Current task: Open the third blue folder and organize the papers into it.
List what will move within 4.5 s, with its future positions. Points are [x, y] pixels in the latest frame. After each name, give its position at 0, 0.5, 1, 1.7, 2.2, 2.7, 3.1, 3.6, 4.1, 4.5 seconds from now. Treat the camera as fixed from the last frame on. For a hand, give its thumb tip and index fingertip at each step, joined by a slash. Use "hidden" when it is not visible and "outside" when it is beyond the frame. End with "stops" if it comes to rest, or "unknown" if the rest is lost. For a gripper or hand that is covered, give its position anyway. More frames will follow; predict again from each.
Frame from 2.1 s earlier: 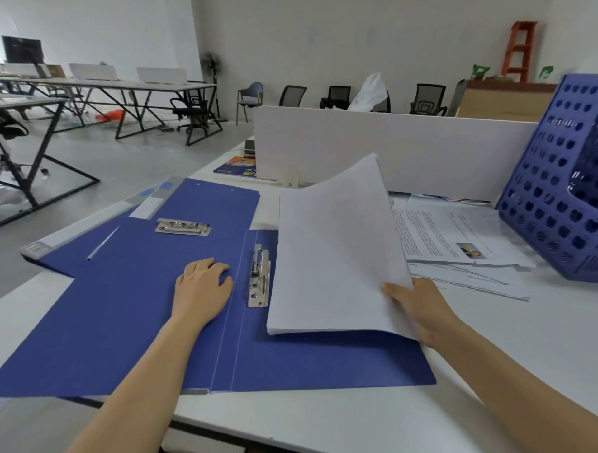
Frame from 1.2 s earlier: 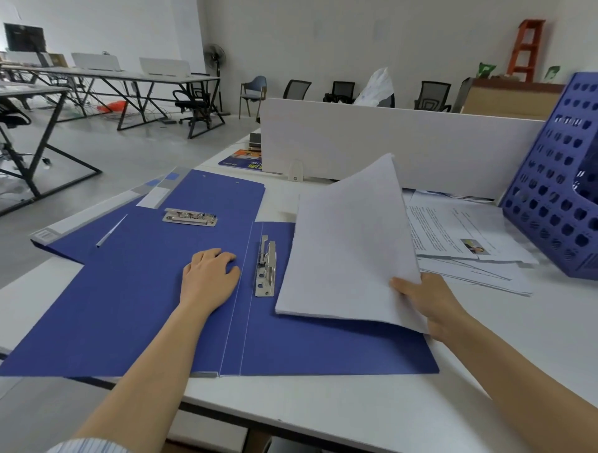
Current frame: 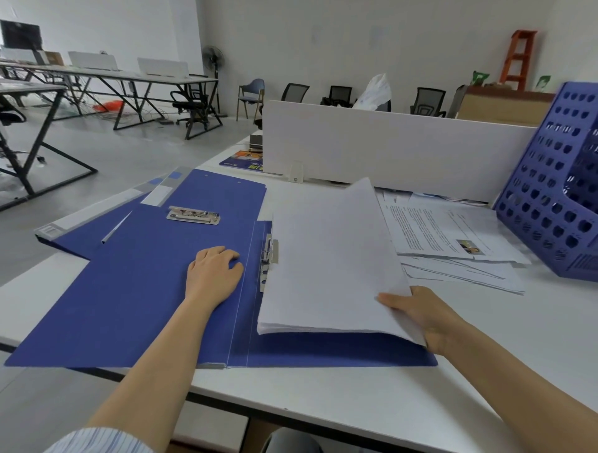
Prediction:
stack of blank white paper: [332, 263] [332, 290] [334, 293] [332, 289] [332, 289] [332, 289] [332, 289] [332, 289] [332, 289] [334, 277]
left hand: [236, 260]/[235, 251] [235, 260]/[235, 252] [235, 260]/[235, 253] [235, 259]/[234, 253] [244, 240]/[247, 230] [250, 264]/[262, 223] [238, 323]/[255, 311] [242, 292]/[248, 275] [245, 287]/[244, 271] [244, 286]/[245, 271]
right hand: [375, 299]/[375, 302] [371, 306]/[378, 308] [385, 286]/[403, 311] [354, 256]/[362, 251] [326, 291]/[316, 269] [325, 292]/[315, 267] [325, 292]/[316, 268] [379, 247]/[381, 271] [408, 260]/[408, 259] [384, 272]/[377, 260]

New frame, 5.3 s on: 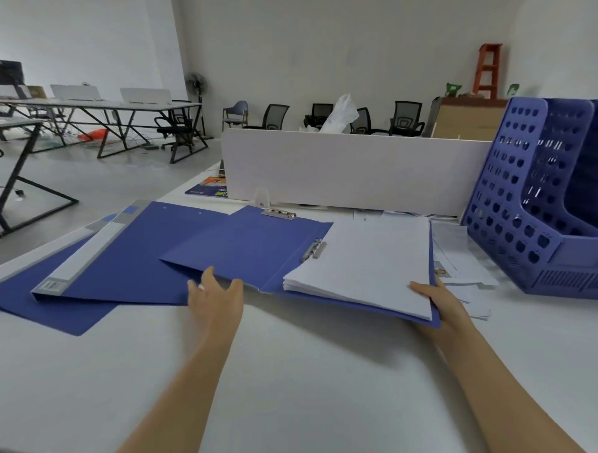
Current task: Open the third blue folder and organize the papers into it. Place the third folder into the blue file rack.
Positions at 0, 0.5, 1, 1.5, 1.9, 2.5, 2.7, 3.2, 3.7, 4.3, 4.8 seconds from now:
blue lever-clip folder: [294, 257] [269, 266] [298, 283] [334, 288] [334, 256] [336, 229] [308, 216] [259, 180] [356, 197] [337, 150] outside
stack of blank white paper: [369, 262] [348, 269] [333, 286] hidden hidden hidden hidden hidden hidden hidden hidden
left hand: [231, 280]/[208, 266] [220, 264]/[228, 258] [261, 275]/[268, 253] [327, 352]/[325, 300] [260, 272]/[251, 260] [266, 335]/[293, 295] [273, 331]/[288, 284] [281, 309]/[267, 277] [312, 311]/[278, 243] [276, 233]/[299, 222] [382, 302]/[362, 265]
right hand: [404, 284]/[404, 264] [385, 287]/[386, 270] [414, 263]/[373, 278] [377, 285]/[370, 276] [379, 286]/[382, 250] [387, 271]/[394, 242] [375, 273]/[389, 243] [323, 305]/[317, 269] [307, 265]/[321, 245] [328, 294]/[351, 266] outside

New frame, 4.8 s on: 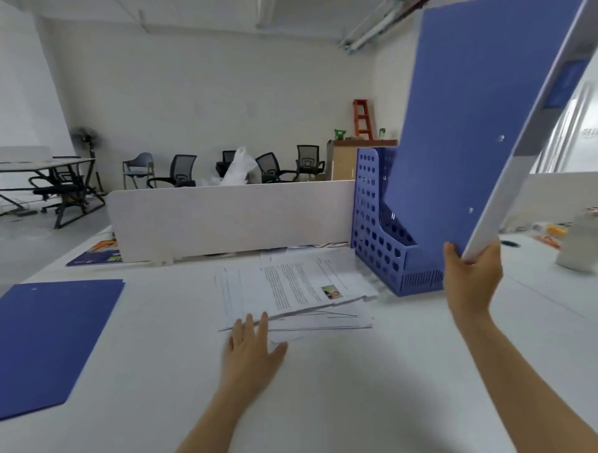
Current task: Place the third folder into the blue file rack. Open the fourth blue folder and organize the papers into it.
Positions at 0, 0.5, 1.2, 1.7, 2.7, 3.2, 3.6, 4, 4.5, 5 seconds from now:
blue lever-clip folder: [481, 126] [482, 161] [426, 163] [435, 163] [425, 196] stops
blue lever-clip folder: [42, 341] [42, 341] [42, 341] [42, 341] [42, 341] [42, 341] [42, 341] [11, 350] [115, 361] [131, 366]
left hand: [283, 337]/[262, 306] [284, 341]/[271, 319] [282, 340]/[271, 319] [284, 342]/[271, 316] [282, 336]/[271, 316] [221, 348]/[227, 339] [84, 382]/[68, 366] [80, 387]/[72, 386] [152, 389]/[169, 375] outside/[1, 374]
right hand: [448, 241]/[465, 238] [478, 242]/[499, 236] [437, 223]/[451, 219] [429, 217]/[451, 219] [418, 242]/[430, 224] [295, 327]/[292, 300] [197, 371]/[193, 347] [189, 373]/[185, 353] stops

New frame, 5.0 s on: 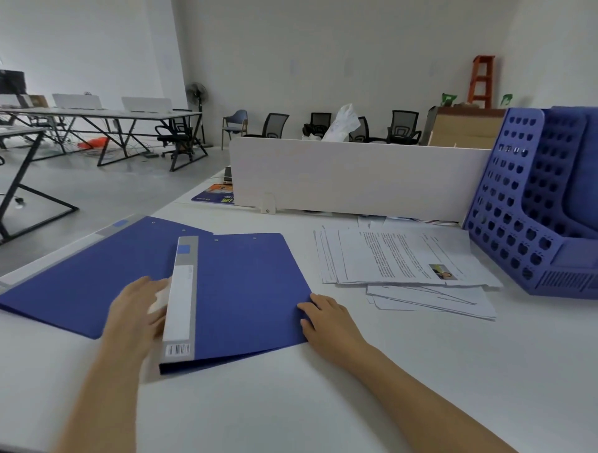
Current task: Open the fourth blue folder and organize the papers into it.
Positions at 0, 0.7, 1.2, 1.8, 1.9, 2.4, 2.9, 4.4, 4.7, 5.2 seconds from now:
blue lever-clip folder: [234, 294] [315, 309] [331, 302] [319, 292] [304, 292] [251, 302] [249, 319] [244, 333] stops
left hand: [163, 282]/[168, 274] [257, 311]/[255, 288] [307, 371]/[303, 302] [266, 306]/[267, 312] [257, 302]/[256, 300] [193, 307]/[123, 296] [233, 325]/[236, 312] [242, 293]/[251, 280] stops
right hand: [302, 313]/[295, 298] [372, 311]/[365, 301] [394, 287]/[382, 288] [394, 278]/[374, 283] [377, 293]/[372, 282] [379, 310]/[375, 268] [386, 309]/[382, 284] [263, 353]/[274, 343] [269, 322]/[269, 319] [296, 284]/[273, 261]

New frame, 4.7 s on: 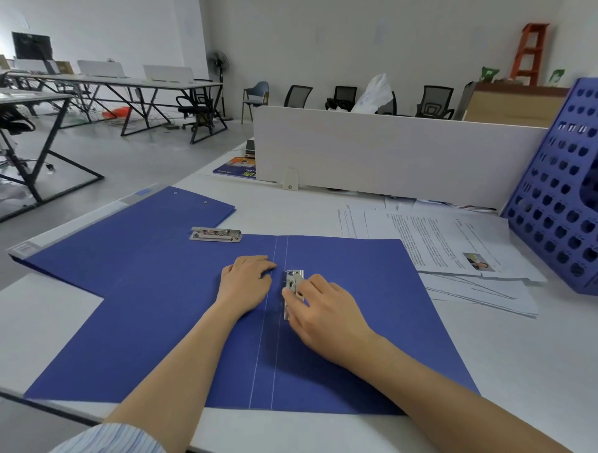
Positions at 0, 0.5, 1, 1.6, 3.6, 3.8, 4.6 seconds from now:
stack of printed papers with photo: [439, 243] [439, 243] [439, 243] [439, 243] [365, 289] [371, 322] [418, 325]
left hand: [266, 270]/[275, 257] [262, 268]/[274, 258] [264, 272]/[273, 259] [331, 251]/[333, 267] [300, 237]/[321, 253] [326, 263]/[336, 267] [328, 257]/[341, 265]
right hand: [292, 302]/[292, 298] [320, 264]/[296, 239] [353, 321]/[339, 298] [450, 278]/[439, 242] [430, 306]/[413, 290] [431, 334]/[425, 306] unknown

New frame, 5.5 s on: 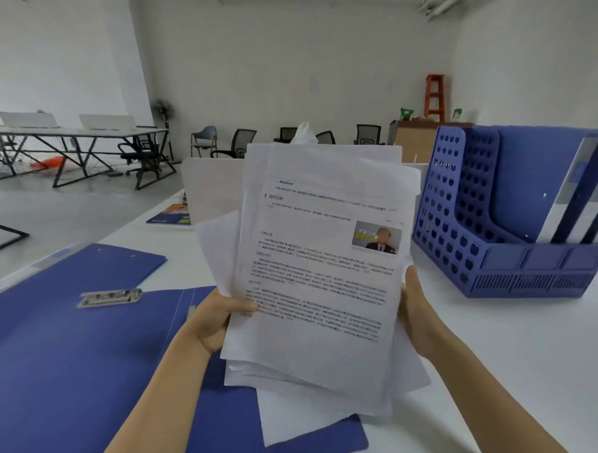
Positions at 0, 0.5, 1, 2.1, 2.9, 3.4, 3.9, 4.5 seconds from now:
stack of printed papers with photo: [318, 276] [269, 251] [274, 259] [299, 317] [263, 326] [263, 364] stops
left hand: [269, 326]/[276, 287] [220, 216]/[213, 203] [211, 254]/[217, 215] [198, 286]/[188, 273] [165, 313]/[170, 308] stops
right hand: [400, 259]/[359, 267] [336, 231]/[334, 212] [333, 214]/[334, 222] [347, 319]/[329, 311] [309, 335]/[298, 323] [303, 355]/[296, 345] [301, 356]/[295, 350] [315, 325]/[334, 345]

